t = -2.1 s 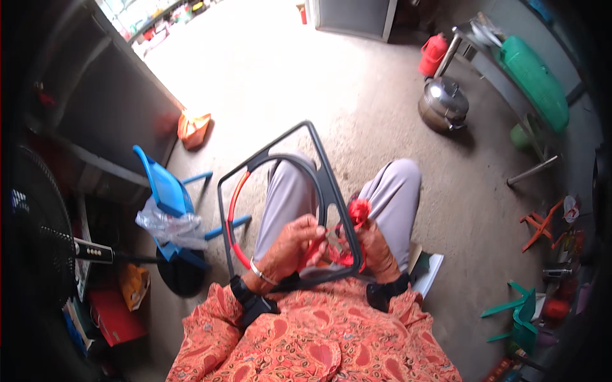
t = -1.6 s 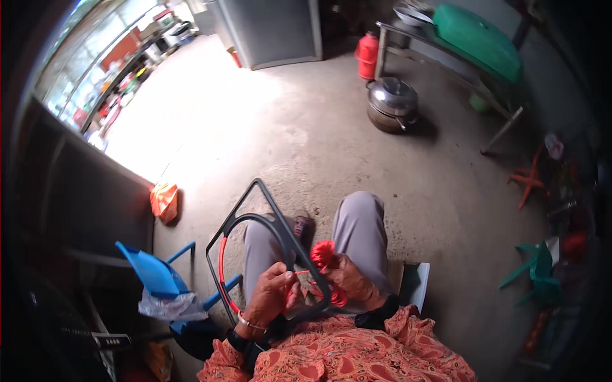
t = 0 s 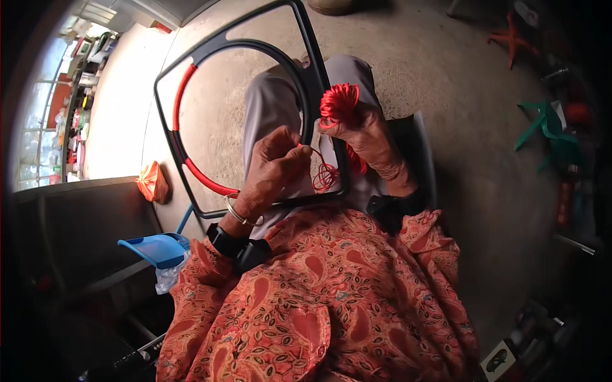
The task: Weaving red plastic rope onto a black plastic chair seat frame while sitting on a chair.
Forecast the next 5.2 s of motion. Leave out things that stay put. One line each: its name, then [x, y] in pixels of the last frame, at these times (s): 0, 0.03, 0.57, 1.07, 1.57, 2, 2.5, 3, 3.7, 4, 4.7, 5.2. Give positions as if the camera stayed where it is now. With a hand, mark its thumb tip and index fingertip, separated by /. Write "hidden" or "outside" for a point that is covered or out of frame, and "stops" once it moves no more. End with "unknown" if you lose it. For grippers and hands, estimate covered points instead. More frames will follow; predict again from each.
black plastic seat frame partly wrapped in red rope: [253, 117] [259, 118] [281, 132] [287, 110] [317, 119] [300, 119] [295, 126] [232, 119] [226, 123] [240, 129] [268, 126] [270, 132]
bundle of red plastic rope: [344, 119] [345, 121] [284, 110] [378, 88] [378, 120] [328, 110] [333, 104] [314, 105] stops
black plastic seat frame with fully red-wrapped ring: hidden hidden [435, 251] [435, 251] [435, 251] [435, 251] [435, 251] [435, 251] [431, 250] [446, 259] [457, 190] [462, 199]
left hand: [305, 146]/[298, 148] [310, 149]/[303, 150] [285, 140]/[280, 145] [290, 117]/[289, 122] [313, 126]/[316, 133] [287, 135]/[297, 128] [289, 138]/[302, 128] [235, 119]/[243, 108] [216, 128]/[231, 121] [231, 132]/[243, 123] [263, 145]/[269, 134] [274, 144]/[280, 140]
right hand: [320, 125]/[319, 113] [323, 128]/[322, 114] [278, 112]/[282, 107] [363, 64]/[357, 79] [382, 97]/[376, 108] [339, 101]/[334, 92] [355, 94]/[341, 91] [447, 213]/[444, 218] [420, 217]/[421, 226] [463, 236]/[465, 239] [464, 149]/[466, 149] [461, 159]/[463, 159]

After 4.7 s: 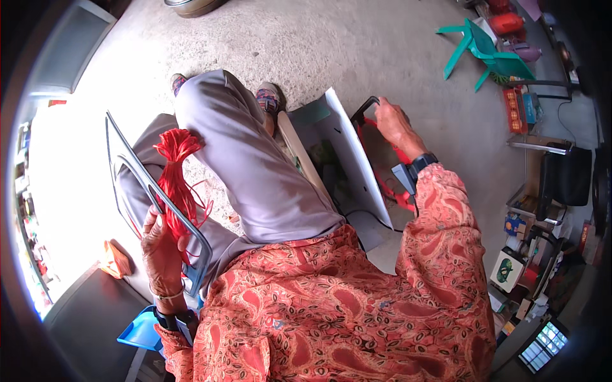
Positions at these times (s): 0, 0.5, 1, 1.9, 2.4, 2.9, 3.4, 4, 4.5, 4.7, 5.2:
black plastic seat frame with fully red-wrapped ring: [384, 158] [395, 160] hidden hidden hidden hidden hidden [463, 172] [458, 89] [406, 62] [317, 84]
left hand: [157, 223]/[158, 206] [166, 216]/[170, 207] [173, 224]/[177, 219] [174, 214]/[178, 213] [181, 213]/[184, 210] [181, 210]/[184, 207] [173, 213]/[179, 209] [165, 216]/[170, 209] [169, 214]/[172, 206] stops
right hand: [378, 106]/[382, 105] [379, 115]/[382, 114] [339, 124]/[341, 127] [350, 133]/[350, 136] [360, 134]/[359, 138] [362, 134]/[359, 137] [374, 143]/[370, 146] [439, 128]/[430, 131] [469, 19]/[449, 4] [419, 18]/[413, 3] [325, 75]/[323, 71]

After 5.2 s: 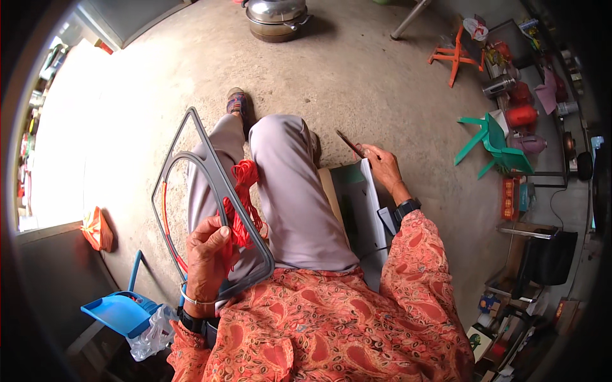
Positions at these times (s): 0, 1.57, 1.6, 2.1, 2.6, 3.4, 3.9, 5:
black plastic seat frame partly wrapped in red rope: [206, 205] [185, 221] [186, 221] [191, 218] [193, 222] [185, 221] [186, 224] [197, 223]
bundle of red plastic rope: [243, 196] [465, 121] [478, 125] [497, 126] [290, 227] [243, 215] [280, 204] [247, 214]
black plastic seat frame with fully red-wrapped ring: [359, 155] [318, 178] stops
left hand: [224, 230]/[224, 225] [215, 208]/[218, 208] [215, 207]/[218, 208] [213, 199]/[223, 204] [217, 208]/[226, 213] [232, 204]/[235, 208] [232, 211]/[236, 216] [217, 212]/[247, 206]
right hand: [367, 149]/[365, 144] [486, 89]/[480, 98] [495, 90]/[489, 98] [506, 100]/[494, 101] [297, 229]/[288, 211] [255, 227]/[244, 193] [280, 198]/[276, 204] [227, 153]/[230, 163]

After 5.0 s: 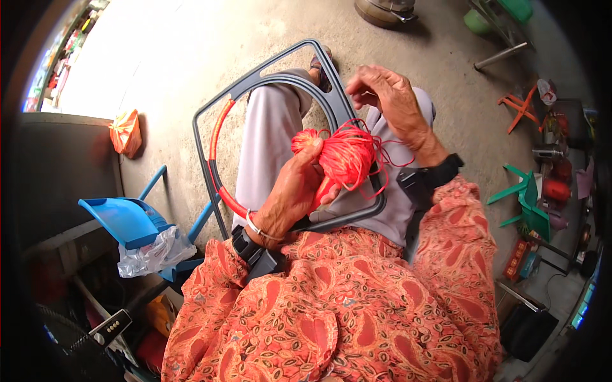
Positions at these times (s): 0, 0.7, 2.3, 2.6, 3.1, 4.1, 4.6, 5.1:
black plastic seat frame partly wrapped in red rope: [282, 143] [284, 158] [269, 157] [257, 158] [257, 160] [250, 160] [254, 158] [258, 158]
bundle of red plastic rope: [339, 155] [332, 141] [368, 184] [362, 192] [321, 170] [462, 77] [460, 61] [457, 46]
left hand: [312, 140]/[340, 148] [281, 144]/[327, 166] [312, 162]/[315, 174] [290, 150]/[298, 163] [294, 154]/[305, 166] [302, 158]/[308, 167] [305, 158]/[316, 165] [302, 163]/[305, 167]
right hand: [353, 90]/[346, 101] [364, 116]/[346, 113] [359, 168]/[353, 178] [361, 198]/[353, 173] [327, 185]/[325, 154] [511, 56]/[472, 98] unknown

